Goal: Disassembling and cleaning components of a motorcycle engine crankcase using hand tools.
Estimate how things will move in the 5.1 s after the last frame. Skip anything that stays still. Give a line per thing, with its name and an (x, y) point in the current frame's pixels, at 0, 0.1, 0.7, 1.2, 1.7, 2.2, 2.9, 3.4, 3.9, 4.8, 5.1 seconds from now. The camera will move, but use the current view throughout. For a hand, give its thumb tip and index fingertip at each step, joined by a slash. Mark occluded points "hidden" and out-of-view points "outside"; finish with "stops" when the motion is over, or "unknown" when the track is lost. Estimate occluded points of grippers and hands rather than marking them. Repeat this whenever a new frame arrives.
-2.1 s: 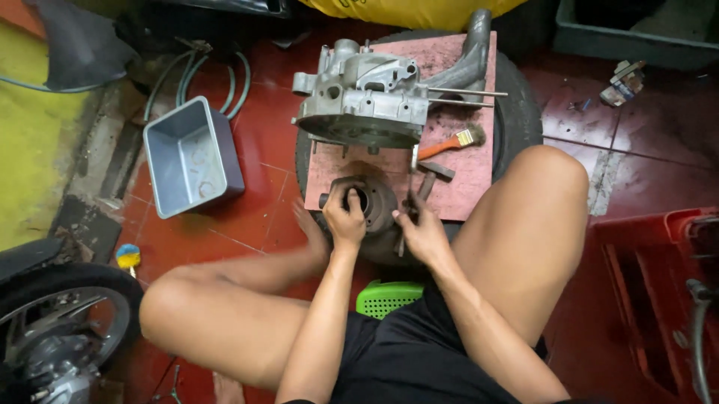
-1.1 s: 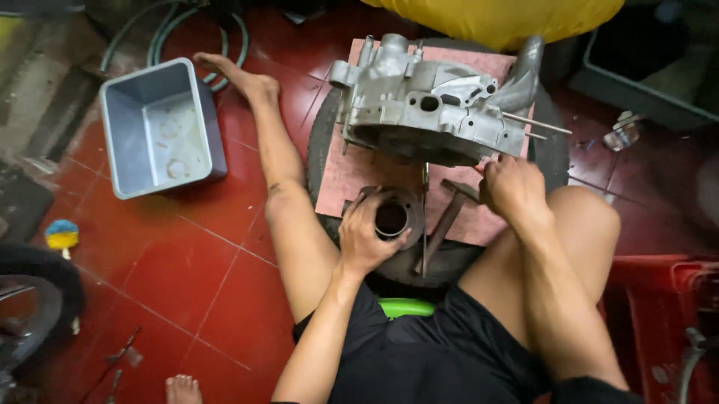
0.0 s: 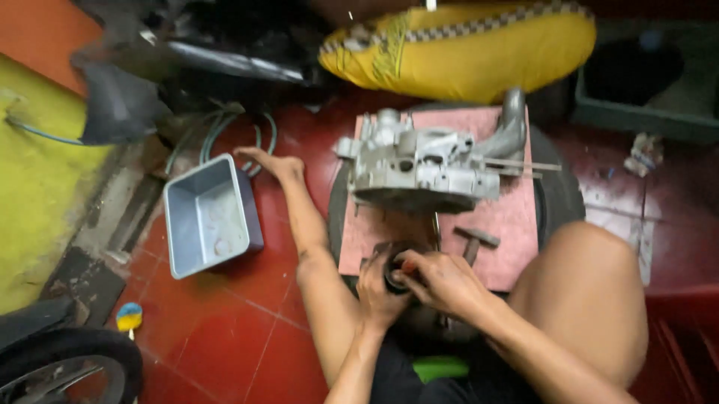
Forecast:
orange-handled paintbrush: (406, 268) (406, 265) (413, 262) (409, 268) (405, 285) (414, 267) (412, 276) (435, 250) (444, 246) (457, 255) (455, 242)
left hand: (416, 271)/(394, 248) (421, 278)/(395, 249) (418, 278)/(398, 250) (417, 272)/(402, 252) (419, 280)/(401, 254) (424, 282)/(401, 252) (415, 279)/(413, 253) (407, 255)/(388, 234) (400, 245)/(396, 241) (422, 276)/(404, 240) (420, 279)/(406, 243)
right hand: (402, 283)/(405, 271) (400, 271)/(404, 264) (408, 272)/(406, 258) (403, 281)/(401, 270) (415, 297)/(399, 283) (412, 279)/(408, 263) (420, 287)/(408, 276) (424, 256)/(433, 244) (433, 250)/(439, 245) (437, 251)/(434, 249) (441, 246)/(450, 232)

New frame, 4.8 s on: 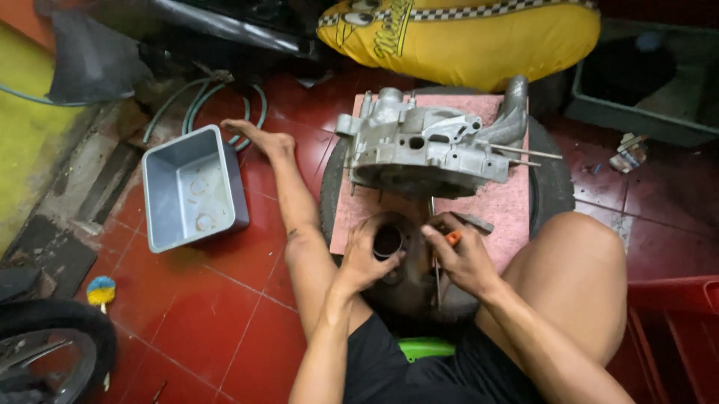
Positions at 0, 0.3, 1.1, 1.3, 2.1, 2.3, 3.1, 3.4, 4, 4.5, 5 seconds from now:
dark finned engine cylinder: (394, 244) (393, 245) (384, 244) (380, 246) (390, 249) (389, 248) (385, 238) (374, 244) (373, 235) stops
orange-handled paintbrush: (447, 238) (447, 225) (431, 235) (430, 242) (430, 252) (449, 231) (496, 218) (390, 281) (391, 282) (384, 286) (383, 310)
left hand: (409, 258)/(392, 222) (406, 262)/(393, 225) (376, 245)/(370, 221) (372, 245)/(366, 223) (406, 259)/(377, 229) (405, 242)/(388, 230) (356, 229)/(357, 225) (347, 235)/(348, 233) (357, 243)/(351, 235) stops
right hand: (427, 233)/(424, 231) (432, 229)/(442, 215) (419, 245)/(428, 239) (414, 252)/(426, 251) (416, 261)/(421, 259) (444, 229)/(446, 229) (493, 206)/(493, 209) (380, 297)/(379, 292) (382, 292)/(381, 287) (386, 297)/(377, 283) (375, 313)/(382, 306)

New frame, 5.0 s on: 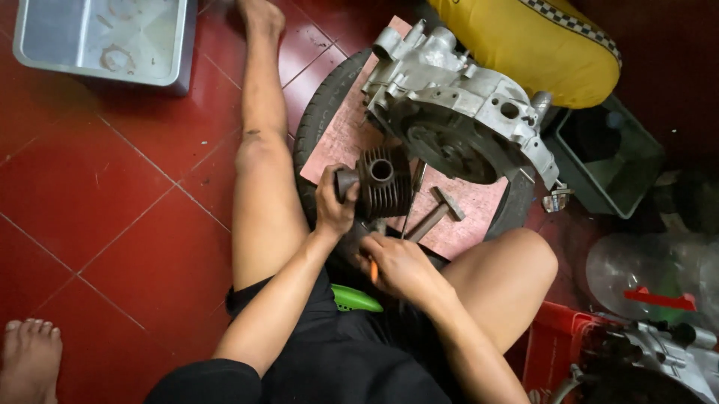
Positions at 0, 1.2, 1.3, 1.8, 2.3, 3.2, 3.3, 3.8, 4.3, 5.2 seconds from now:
dark finned engine cylinder: (380, 183) (379, 185) (377, 184) (409, 182) (411, 188) (434, 192) stops
orange-handled paintbrush: (372, 260) (419, 243) (441, 233) (482, 231) (499, 209) (507, 207) (487, 211) (507, 207) (478, 222) (492, 191)
left hand: (360, 184)/(350, 169) (359, 189)/(350, 171) (358, 191)/(349, 172) (431, 194)/(394, 146) (417, 215)/(396, 158) (442, 187)/(427, 173) (442, 188)/(430, 173) (440, 194)/(428, 171) (445, 218)/(440, 170) (443, 206)/(440, 156)
right hand: (362, 261)/(372, 256) (400, 231)/(396, 223) (427, 230)/(421, 221) (475, 218)/(471, 209) (485, 207)/(495, 202) (502, 203)/(502, 201) (483, 213)/(482, 205) (506, 206)/(501, 200) (472, 220)/(467, 216) (485, 191)/(485, 192)

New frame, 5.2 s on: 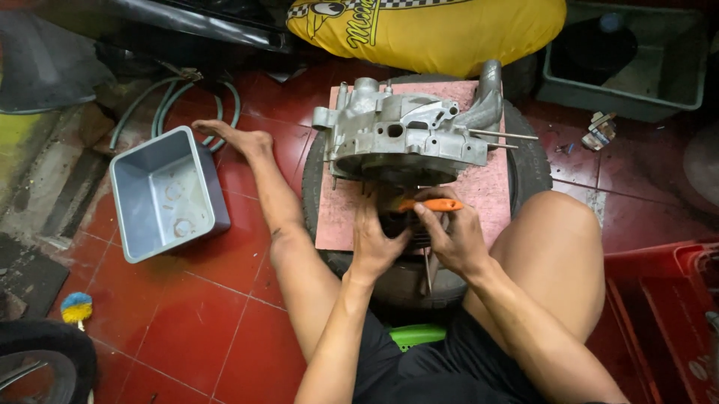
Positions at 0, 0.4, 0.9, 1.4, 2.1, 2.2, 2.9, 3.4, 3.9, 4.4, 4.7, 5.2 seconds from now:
dark finned engine cylinder: (400, 222) (401, 222) (402, 217) (405, 222) (399, 224) (402, 224) (400, 225) (408, 228) (410, 234) (409, 233) (407, 231) (399, 233)
orange-handled paintbrush: (425, 205) (435, 229) (404, 248) (433, 233) (425, 228) (433, 219) (427, 227) (433, 219) (453, 210) (453, 220) (458, 218) (468, 219)
left hand: (413, 230)/(384, 193) (418, 228)/(394, 205) (417, 233)/(388, 201) (431, 233)/(401, 209) (420, 235)/(392, 202) (422, 235)/(397, 202) (418, 223)/(404, 208) (418, 235)/(410, 208) (420, 231)/(399, 211) (417, 228)/(399, 206) (420, 225)/(405, 207) (406, 222)/(394, 209)
right hand: (418, 209)/(420, 210) (426, 222)/(428, 224) (392, 250)/(391, 247) (422, 230)/(421, 231) (410, 233)/(410, 233) (422, 218)/(423, 218) (419, 232)/(420, 237) (436, 212)/(434, 213) (467, 202)/(466, 201) (467, 220)/(468, 214) (475, 219)/(471, 214) (480, 220)/(479, 213)

